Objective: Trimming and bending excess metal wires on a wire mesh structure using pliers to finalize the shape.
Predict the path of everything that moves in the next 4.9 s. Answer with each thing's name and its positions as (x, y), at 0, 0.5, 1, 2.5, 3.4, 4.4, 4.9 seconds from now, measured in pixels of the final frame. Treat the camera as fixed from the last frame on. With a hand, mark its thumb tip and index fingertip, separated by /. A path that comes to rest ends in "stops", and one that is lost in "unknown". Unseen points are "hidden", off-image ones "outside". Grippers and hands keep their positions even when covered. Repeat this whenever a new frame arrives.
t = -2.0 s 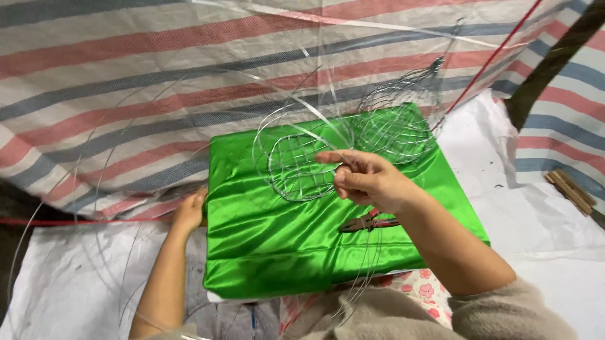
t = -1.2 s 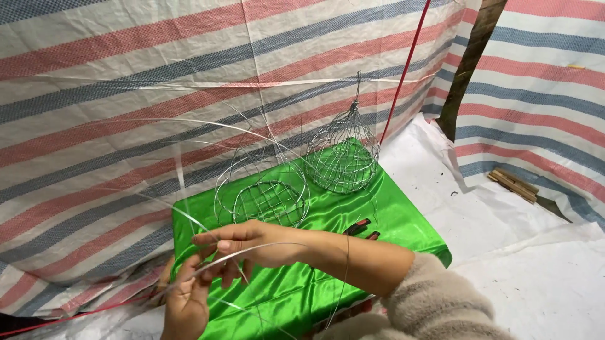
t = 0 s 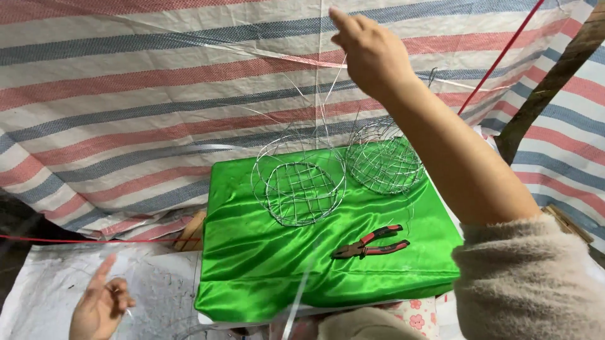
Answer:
long thin silver wire: (331, 87) outside (314, 40) (352, 250) (393, 273) (328, 108) (330, 123)
right hand: (336, 36)/(333, 13) outside (404, 67)/(368, 52) (449, 194)/(433, 188) (445, 146)/(432, 140) (347, 224)/(340, 224) (332, 219)/(330, 220)

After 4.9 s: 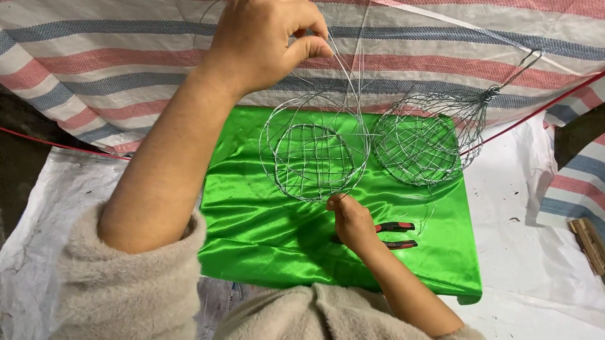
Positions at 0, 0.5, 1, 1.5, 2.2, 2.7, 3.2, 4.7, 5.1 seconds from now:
long thin silver wire: (356, 99) (357, 96) (363, 92) (363, 91) (361, 87) (364, 88) (383, 249) (334, 246) (327, 251)
red and black pliers: (383, 236) (383, 236) (383, 236) (383, 236) (383, 236) (383, 236) (383, 236) (382, 270) (379, 266)
left hand: (335, 50)/(320, 43) (347, 65)/(351, 61) (356, 53)/(361, 50) (352, 46)/(353, 47) (346, 43)/(346, 45) (341, 49)/(339, 52) (371, 251)/(375, 253) (373, 238)/(374, 239) (370, 248)/(363, 252)
right hand: (334, 203)/(331, 203) (337, 199)/(334, 201) (338, 196)/(335, 199) (338, 196)/(335, 198) (338, 197)/(335, 198) (347, 200)/(342, 201) (520, 223)/(556, 216) (374, 277)/(369, 265) (369, 274)/(372, 265)

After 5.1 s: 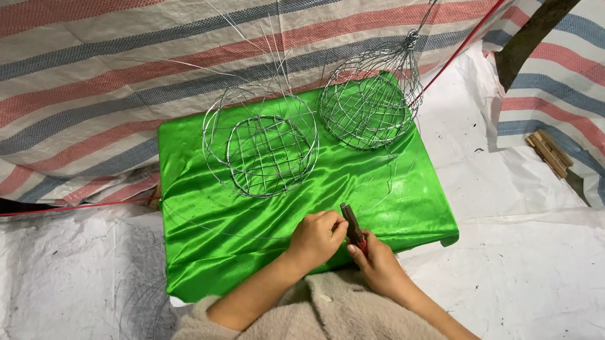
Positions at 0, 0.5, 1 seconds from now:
red and black pliers: (356, 236) (352, 241) (349, 246)
left hand: (342, 222)/(337, 228) (339, 228)/(332, 237) (334, 234)/(329, 244)
right hand: (351, 247)/(352, 237) (339, 261)/(347, 254) (343, 268)/(346, 266)

